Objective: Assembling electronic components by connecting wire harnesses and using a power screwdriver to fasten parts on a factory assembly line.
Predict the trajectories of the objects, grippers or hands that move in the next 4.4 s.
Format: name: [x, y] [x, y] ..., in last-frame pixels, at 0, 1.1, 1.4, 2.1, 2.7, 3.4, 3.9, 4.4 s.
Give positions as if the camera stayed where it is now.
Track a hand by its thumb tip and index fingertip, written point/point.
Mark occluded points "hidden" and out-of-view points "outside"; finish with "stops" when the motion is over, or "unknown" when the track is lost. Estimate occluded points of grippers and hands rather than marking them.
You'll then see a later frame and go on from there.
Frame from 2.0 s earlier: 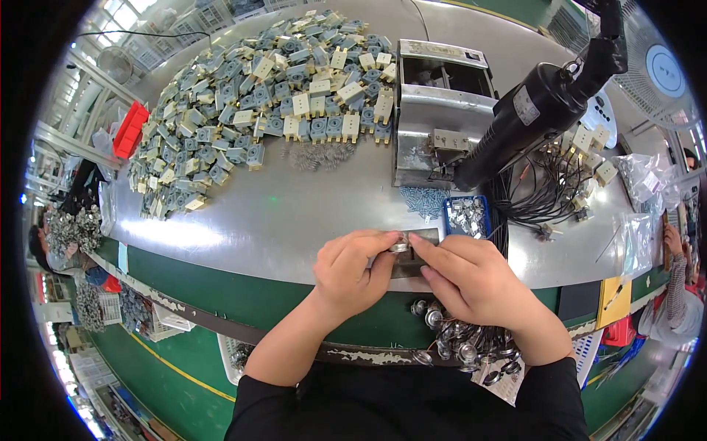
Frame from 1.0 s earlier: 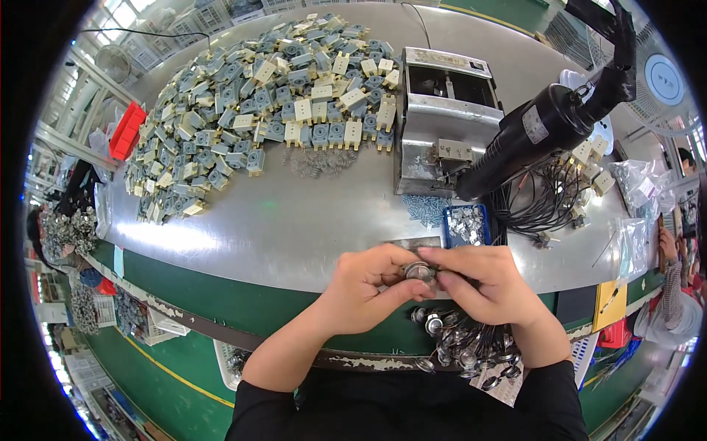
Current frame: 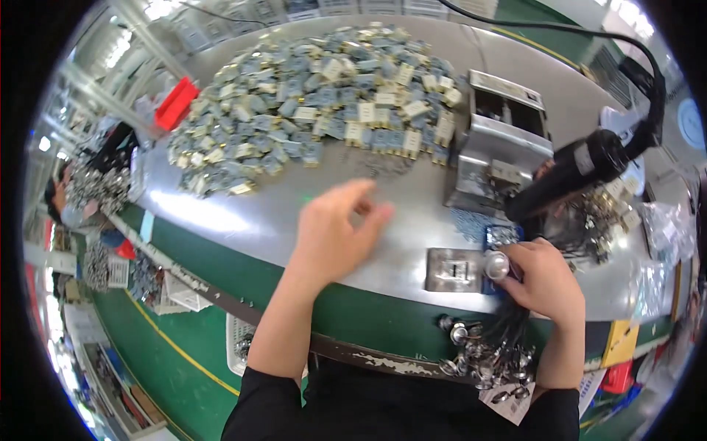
round metal sensor capsule with black wire: [496, 265] [489, 263] [502, 261] [546, 257] [534, 269] [507, 285] [516, 228] [504, 243]
grey and cream switch housing: hidden [417, 284] [427, 267] [455, 272] stops
left hand: [384, 216]/[375, 188] [404, 297]/[420, 260] [426, 270]/[438, 253] [459, 281]/[461, 263] [424, 174]/[424, 164] [405, 192]/[413, 180] [445, 269]/[454, 258] [450, 279]/[458, 265]
right hand: [501, 285]/[499, 256] [512, 261]/[506, 253] [513, 268]/[506, 255] [520, 262]/[515, 254] [518, 274]/[510, 267] [530, 305]/[516, 295] [534, 255]/[528, 243] [521, 270]/[521, 251]

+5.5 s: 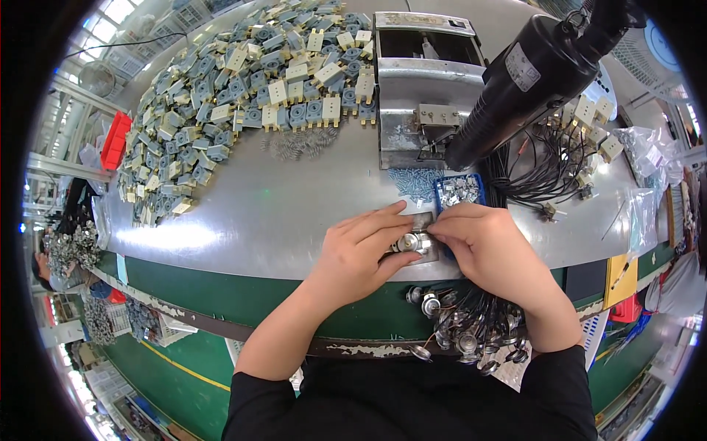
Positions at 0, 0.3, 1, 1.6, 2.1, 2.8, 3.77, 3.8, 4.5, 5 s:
black electric screwdriver: [517, 90] [517, 90] [517, 90] [517, 90] [517, 90] [517, 90] [514, 46] [512, 44] [517, 131] [522, 177]
right hand: [446, 236]/[437, 228] [450, 241]/[435, 231] [445, 225]/[428, 218] [433, 225]/[417, 206] [432, 229]/[405, 205] [607, 129]/[538, 64] [598, 42]/outside [596, 42]/outside [613, 163]/[448, 67] [615, 236]/[457, 93]

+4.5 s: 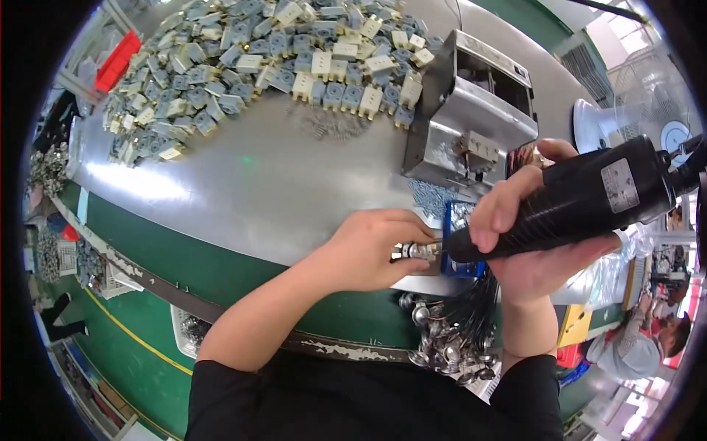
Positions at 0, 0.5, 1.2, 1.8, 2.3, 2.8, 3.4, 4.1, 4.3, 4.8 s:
black electric screwdriver: [569, 201] [561, 235] [554, 255] [565, 243] [593, 146] [584, 139] [549, 216] [535, 237] [534, 252] [531, 266]
right hand: [636, 251]/[531, 126] [622, 292]/[532, 151] [595, 328]/[526, 203] [623, 299]/[539, 155] [652, 186]/[591, 92] [637, 177]/[569, 90] [631, 275]/[521, 119] [571, 319]/[486, 149] [567, 318]/[483, 148] [587, 338]/[504, 146]

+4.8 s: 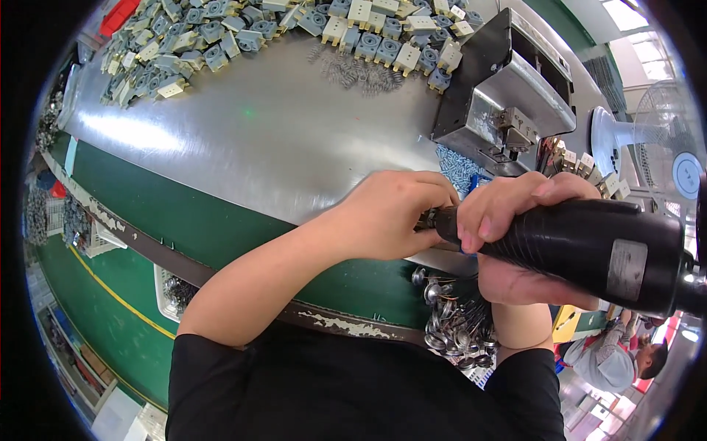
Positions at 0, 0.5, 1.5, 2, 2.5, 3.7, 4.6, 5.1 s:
round metal sensor capsule with black wire: [430, 218] [441, 223] [442, 230] [611, 212] hidden hidden hidden hidden
grey and cream switch housing: [425, 220] [433, 225] [425, 232] [615, 201] hidden hidden hidden hidden
black electric screwdriver: [574, 245] [601, 162] [611, 155] stops
round metal sensor capsule with black wire: hidden hidden hidden hidden hidden [449, 245] [438, 287] [431, 259]
left hand: [444, 237]/[446, 214] [444, 234]/[456, 210] [437, 242]/[449, 214] [436, 315]/[452, 256] [439, 351]/[449, 325] [453, 244]/[452, 232] [427, 334]/[432, 274] [436, 272]/[413, 247]
right hand: [634, 321]/[572, 114] [663, 224]/[595, 91] [446, 247]/[462, 219] [603, 195]/[626, 203] [606, 271]/[614, 254] [478, 257]/[488, 247] [461, 285]/[474, 270] [456, 262]/[475, 250]

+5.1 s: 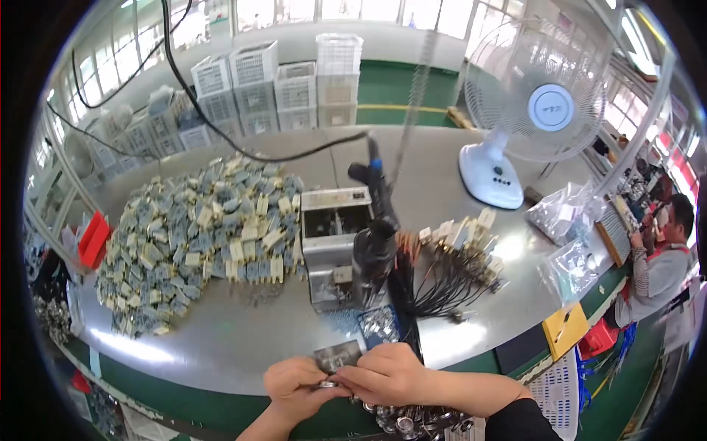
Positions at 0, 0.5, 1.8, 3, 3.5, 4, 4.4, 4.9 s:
round metal sensor capsule with black wire: [328, 384] [324, 346] [343, 359] [329, 358] [338, 355] [363, 336] [409, 339] [425, 343]
grey and cream switch housing: hidden hidden hidden [219, 346] [246, 368] [270, 370] [312, 372] [342, 358]
left hand: [347, 388]/[321, 381] [316, 351]/[316, 347] [344, 368]/[346, 353] [228, 362]/[215, 346] [256, 381]/[247, 354] [265, 378]/[254, 360] [311, 384]/[303, 360] [340, 376]/[338, 348]
right hand: [343, 379]/[341, 369] [344, 368]/[330, 344] [369, 365]/[345, 345] [390, 341]/[383, 333] [390, 336]/[384, 327] [399, 333]/[390, 328] [394, 335]/[392, 331] [397, 337]/[397, 332]

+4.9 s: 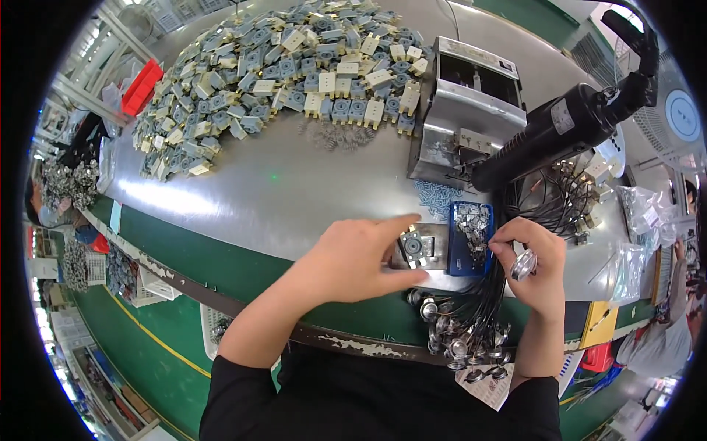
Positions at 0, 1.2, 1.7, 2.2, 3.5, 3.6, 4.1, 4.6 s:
round metal sensor capsule with black wire: [524, 265] [482, 260] [465, 267] [463, 265] [473, 212] [471, 205] [417, 240] [421, 244]
left hand: [408, 268]/[418, 233] [349, 164]/[346, 151] [349, 156]/[347, 150] [358, 162]/[353, 152] [416, 261]/[422, 245] [417, 262]/[421, 245] [417, 250]/[417, 206] [420, 261]/[421, 232]
right hand: [495, 244]/[500, 239] [487, 260]/[480, 253] [481, 275]/[477, 269] [481, 271]/[481, 268] [502, 233]/[483, 226] [499, 231]/[479, 227] [445, 255]/[437, 240] [453, 246]/[448, 238]

